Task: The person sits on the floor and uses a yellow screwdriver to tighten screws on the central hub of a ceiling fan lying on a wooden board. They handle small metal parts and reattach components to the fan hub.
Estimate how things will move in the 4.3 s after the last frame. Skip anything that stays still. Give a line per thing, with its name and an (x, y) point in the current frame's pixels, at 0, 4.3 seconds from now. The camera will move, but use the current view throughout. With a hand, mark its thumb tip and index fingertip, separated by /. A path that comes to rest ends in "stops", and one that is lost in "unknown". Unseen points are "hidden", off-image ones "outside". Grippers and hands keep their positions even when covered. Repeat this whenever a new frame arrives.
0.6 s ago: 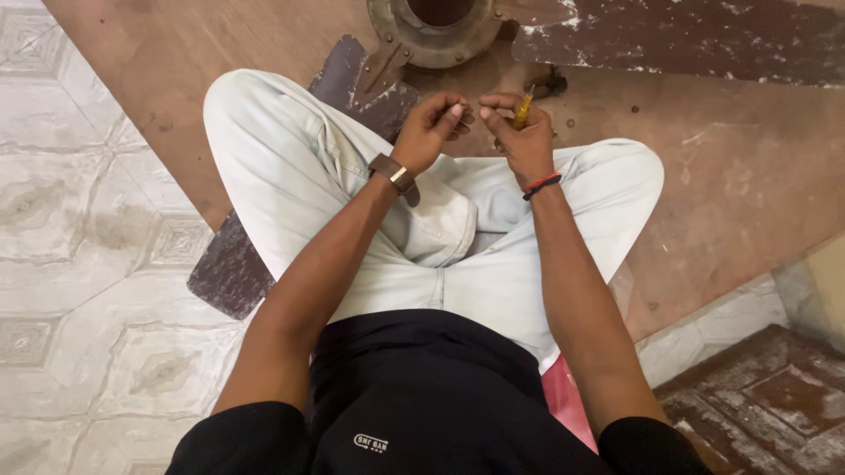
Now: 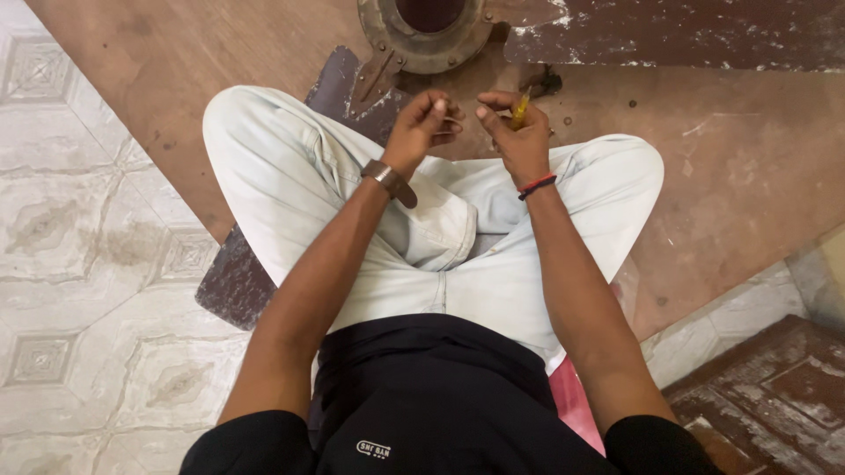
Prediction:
yellow screwdriver: (520, 110) (458, 6)
left hand: (441, 102)/(452, 105) outside
right hand: (479, 111)/(483, 98) outside

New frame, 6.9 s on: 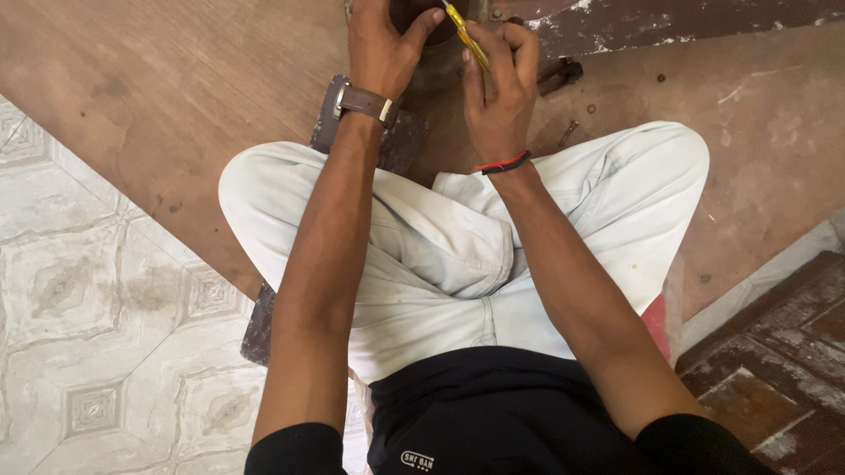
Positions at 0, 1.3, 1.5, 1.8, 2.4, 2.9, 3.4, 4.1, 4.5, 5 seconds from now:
right hand: (470, 54)/(473, 27) (476, 45)/(485, 38) (455, 59)/(484, 42) (469, 63)/(487, 49) (464, 63)/(478, 48) (462, 61)/(478, 45) (462, 60)/(479, 45) (457, 66)/(486, 42) (457, 63)/(482, 44) (462, 58)/(480, 50)

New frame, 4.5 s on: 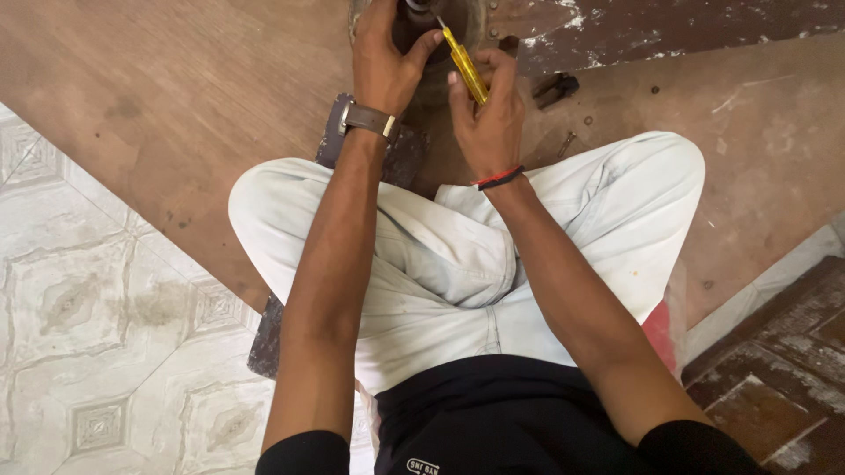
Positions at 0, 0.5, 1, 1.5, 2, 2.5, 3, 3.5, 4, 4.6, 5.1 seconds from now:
left hand: (438, 32)/outside (437, 29)/(406, 0) (437, 31)/outside (436, 31)/outside (437, 32)/outside (436, 32)/outside stops
right hand: (456, 77)/(480, 59) (461, 73)/(478, 64) (470, 69)/(480, 68) (461, 74)/(482, 63) (459, 75)/(480, 66) (456, 75)/(476, 59) (467, 64)/(476, 67) (461, 63)/(479, 65) (467, 58)/(465, 74) (465, 66)/(476, 68) (468, 58)/(467, 68)

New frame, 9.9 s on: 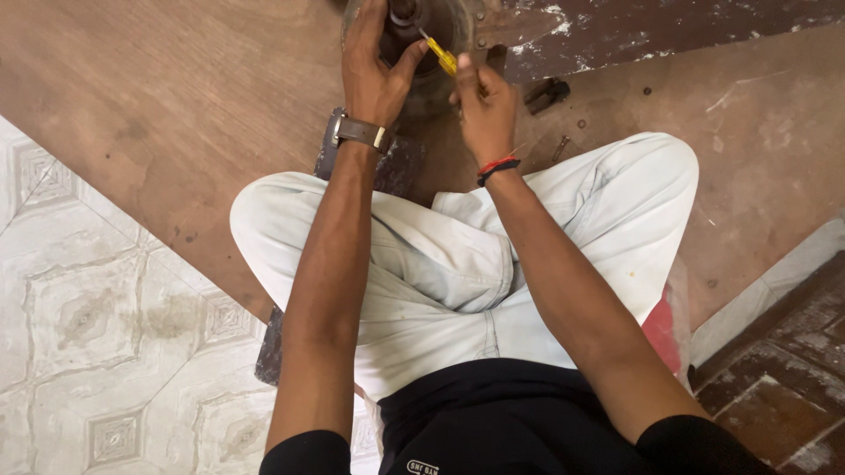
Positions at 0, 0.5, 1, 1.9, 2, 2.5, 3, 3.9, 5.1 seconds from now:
right hand: (462, 59)/(452, 88) (451, 66)/(449, 76) (442, 69)/(453, 62) (439, 67)/(439, 72) (444, 60)/(427, 77) (440, 62)/(437, 69) (446, 53)/(424, 72) (445, 48)/(436, 64) (465, 50)/(438, 74)

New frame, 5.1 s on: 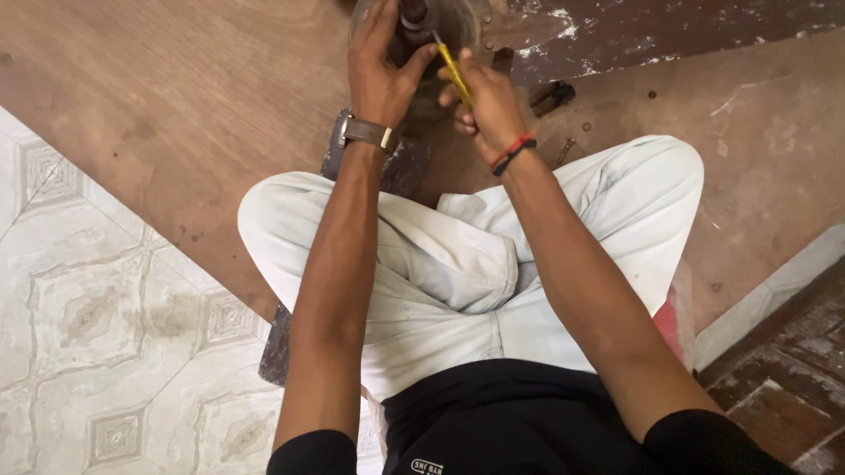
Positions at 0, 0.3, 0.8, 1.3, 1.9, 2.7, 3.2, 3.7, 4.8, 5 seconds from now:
yellow screwdriver: (452, 67) (509, 118) (522, 110) (500, 139) (499, 147) (510, 155) stops
left hand: (430, 49)/outside (426, 44)/outside (416, 50)/outside (472, 146)/(462, 114) (485, 165)/(481, 137) stops
right hand: (469, 54)/(443, 77) (522, 104)/(505, 122) (528, 126)/(527, 123) (498, 150)/(503, 134) (501, 151)/(502, 141) (582, 120)/(590, 119) (604, 122)/(607, 120) (578, 118)/(571, 110) (588, 116)/(584, 106) (589, 125)/(599, 122)

